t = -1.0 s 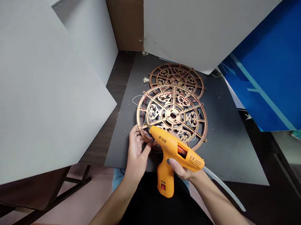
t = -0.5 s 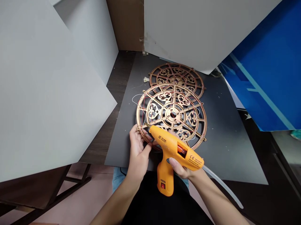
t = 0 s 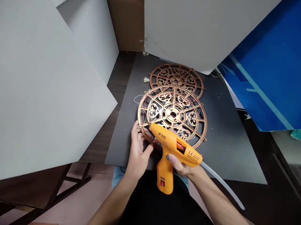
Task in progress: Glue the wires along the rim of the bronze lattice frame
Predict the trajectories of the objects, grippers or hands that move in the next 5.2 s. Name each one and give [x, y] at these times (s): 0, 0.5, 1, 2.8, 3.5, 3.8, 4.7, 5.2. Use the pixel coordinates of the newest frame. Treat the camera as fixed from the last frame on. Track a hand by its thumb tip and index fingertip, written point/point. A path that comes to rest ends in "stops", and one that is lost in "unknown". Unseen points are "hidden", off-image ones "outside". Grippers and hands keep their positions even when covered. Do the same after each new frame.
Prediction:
orange hot glue gun: [171, 150] [171, 151] [170, 151] [171, 144] hidden hidden [193, 155] [193, 153]
left hand: [155, 140]/[141, 120] [159, 143]/[141, 118] [158, 140]/[140, 118] [152, 168]/[157, 142] [154, 168]/[157, 142] [154, 165]/[158, 141] stops
right hand: [166, 155]/[161, 145] [167, 155]/[164, 148] [165, 155]/[158, 141] [166, 147]/[159, 139] unknown

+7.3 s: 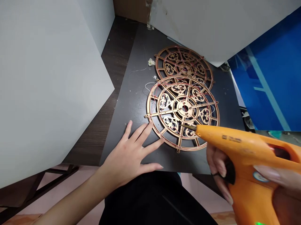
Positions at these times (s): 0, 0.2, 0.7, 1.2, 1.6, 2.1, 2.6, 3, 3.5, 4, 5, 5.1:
orange hot glue gun: [252, 164] [243, 165] [228, 167] [216, 168] [206, 165] [205, 161] [204, 159] [206, 158] [207, 156] [207, 157] [208, 153] [209, 152]

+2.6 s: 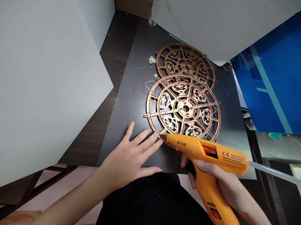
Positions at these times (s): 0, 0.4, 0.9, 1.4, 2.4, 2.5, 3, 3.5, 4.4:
orange hot glue gun: [205, 161] [207, 160] [208, 159] [208, 159] [209, 156] [211, 155] [217, 152] [224, 157] [218, 159]
right hand: [194, 159]/[184, 159] [196, 155]/[186, 156] [196, 153]/[187, 155] [196, 154]/[187, 157] [198, 146]/[192, 160] [198, 144]/[192, 159] [205, 141]/[196, 151] [212, 147]/[200, 150] [205, 153]/[199, 161]

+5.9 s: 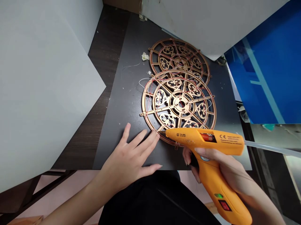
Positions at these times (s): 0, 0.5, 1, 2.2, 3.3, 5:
orange hot glue gun: [206, 153] [211, 153] [212, 154] hidden [244, 139] [190, 134]

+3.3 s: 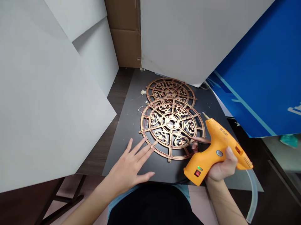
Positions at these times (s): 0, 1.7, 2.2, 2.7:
orange hot glue gun: [220, 149] [173, 145] [172, 147] [173, 148]
right hand: [226, 147]/[209, 134] [174, 150]/[160, 142] [173, 152]/[159, 145] [173, 153]/[160, 145]

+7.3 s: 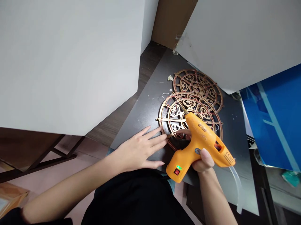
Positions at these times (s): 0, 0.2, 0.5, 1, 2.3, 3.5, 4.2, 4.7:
orange hot glue gun: [201, 144] [215, 146] [258, 155] [257, 160] [240, 160] [245, 150] [259, 153] [233, 142]
left hand: [164, 165]/[168, 142] [163, 164]/[169, 141] [163, 162]/[171, 140] [177, 139]/[182, 138] [211, 142]/[213, 144] unknown
right hand: [202, 149]/[181, 131] [217, 149]/[190, 132] [273, 162]/[231, 136] [275, 165]/[238, 137] [246, 159]/[226, 150] [259, 148]/[240, 130] [280, 152]/[253, 140] [246, 139]/[231, 123]

